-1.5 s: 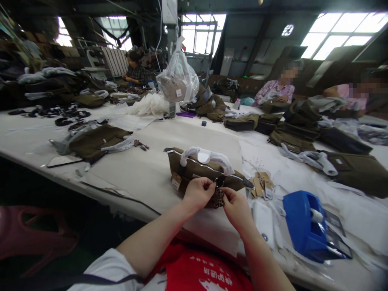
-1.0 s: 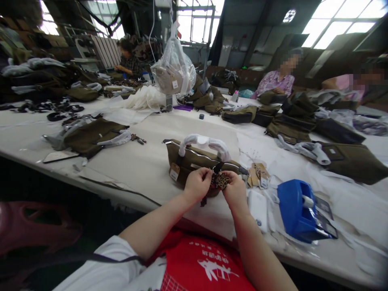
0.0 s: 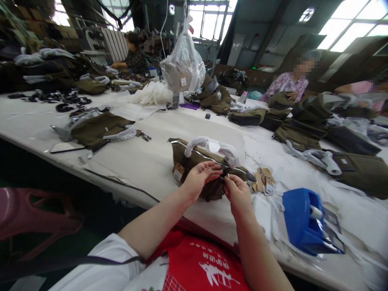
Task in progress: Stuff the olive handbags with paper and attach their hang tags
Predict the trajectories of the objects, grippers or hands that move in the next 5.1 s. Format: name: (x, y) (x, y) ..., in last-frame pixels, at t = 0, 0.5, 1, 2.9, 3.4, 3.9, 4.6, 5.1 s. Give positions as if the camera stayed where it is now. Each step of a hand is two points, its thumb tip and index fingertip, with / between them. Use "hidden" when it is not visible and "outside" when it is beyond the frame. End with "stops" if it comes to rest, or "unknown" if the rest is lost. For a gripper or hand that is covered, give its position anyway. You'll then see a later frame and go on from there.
olive handbag with white-wrapped handles: (204, 165) (204, 165) (204, 165) (206, 178) (210, 177) (210, 176) (206, 173) (210, 167)
leopard-print charm with metal ring: (217, 184) (216, 187) (217, 186) (222, 188) (219, 196) (218, 196) (216, 195) (220, 187)
left hand: (213, 167)/(214, 165) (211, 173)/(207, 167) (214, 175)/(215, 173) unknown
right hand: (224, 177)/(225, 181) (224, 177)/(224, 181) (224, 178)/(224, 182) (249, 182)/(245, 184) (235, 191)/(229, 196) (233, 189)/(227, 194) (231, 186)/(232, 199) (226, 193)/(228, 192)

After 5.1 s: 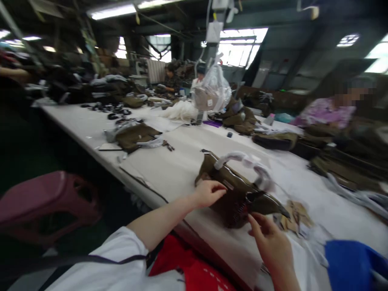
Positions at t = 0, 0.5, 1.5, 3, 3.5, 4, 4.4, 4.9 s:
leopard-print charm with metal ring: (241, 211) (241, 211) (241, 211) (241, 211) (241, 211) (249, 209) (251, 222) (248, 217)
white tissue paper sheet: hidden hidden hidden (359, 238) (215, 226) (197, 211) (227, 229) (239, 236)
left hand: (226, 193)/(228, 192) (225, 207)/(227, 201) (236, 208)/(235, 203) (226, 233)/(236, 222) (219, 198)/(220, 206) (203, 190)/(206, 194) (238, 200)/(240, 204) (247, 200)/(253, 203)
right hand: (249, 218)/(251, 218) (241, 218)/(244, 214) (266, 231)/(262, 233) (352, 235)/(373, 221) (221, 257)/(218, 242) (242, 206)/(260, 201) (255, 217)/(254, 207) (252, 226)/(257, 211)

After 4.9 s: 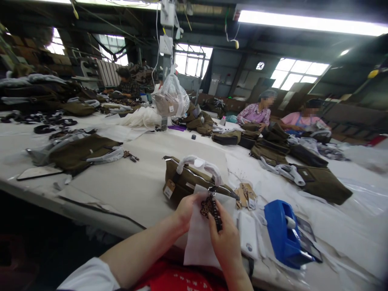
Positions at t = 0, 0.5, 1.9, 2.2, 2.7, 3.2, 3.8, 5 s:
leopard-print charm with metal ring: (211, 209) (209, 209) (196, 221) (193, 225) (185, 224) (184, 228) (184, 234) hidden
white tissue paper sheet: (202, 229) hidden (199, 226) (198, 220) (193, 217) (187, 231) (185, 230) (191, 217)
right hand: (212, 216)/(215, 201) (211, 225)/(214, 209) (207, 201)/(204, 203) (214, 200)/(208, 197) (204, 194)/(210, 206) (201, 194)/(206, 205) (207, 194)/(204, 205) (307, 247)/(303, 249)

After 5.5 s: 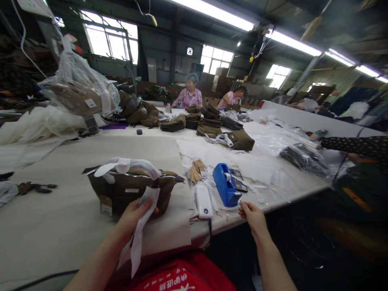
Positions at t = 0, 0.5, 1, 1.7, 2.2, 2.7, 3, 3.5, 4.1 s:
white tissue paper sheet: (141, 225) (140, 221) (138, 221) (139, 209) (146, 198) (141, 224) (139, 219) (141, 204) (140, 199)
strip of clear tape: (239, 205) (233, 197) hidden hidden hidden hidden hidden hidden hidden
right hand: (240, 201)/(239, 205) (232, 200)/(233, 201) (148, 192)/(156, 199) (154, 201)/(152, 204) (157, 202)/(157, 204) (160, 189)/(157, 205) (144, 209)/(150, 213) (142, 201)/(146, 211) (135, 197)/(143, 206)

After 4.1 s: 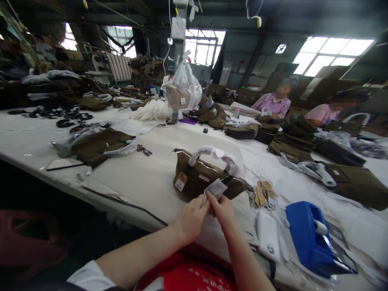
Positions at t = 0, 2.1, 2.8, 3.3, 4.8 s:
white tissue paper sheet: (212, 195) hidden (209, 206) (210, 204) (213, 208)
strip of clear tape: hidden (340, 253) (345, 270) (200, 224) hidden
right hand: (210, 192)/(212, 202) (343, 254)/(341, 260) (347, 270)/(346, 273) (203, 218)/(206, 227) (236, 213)/(240, 210)

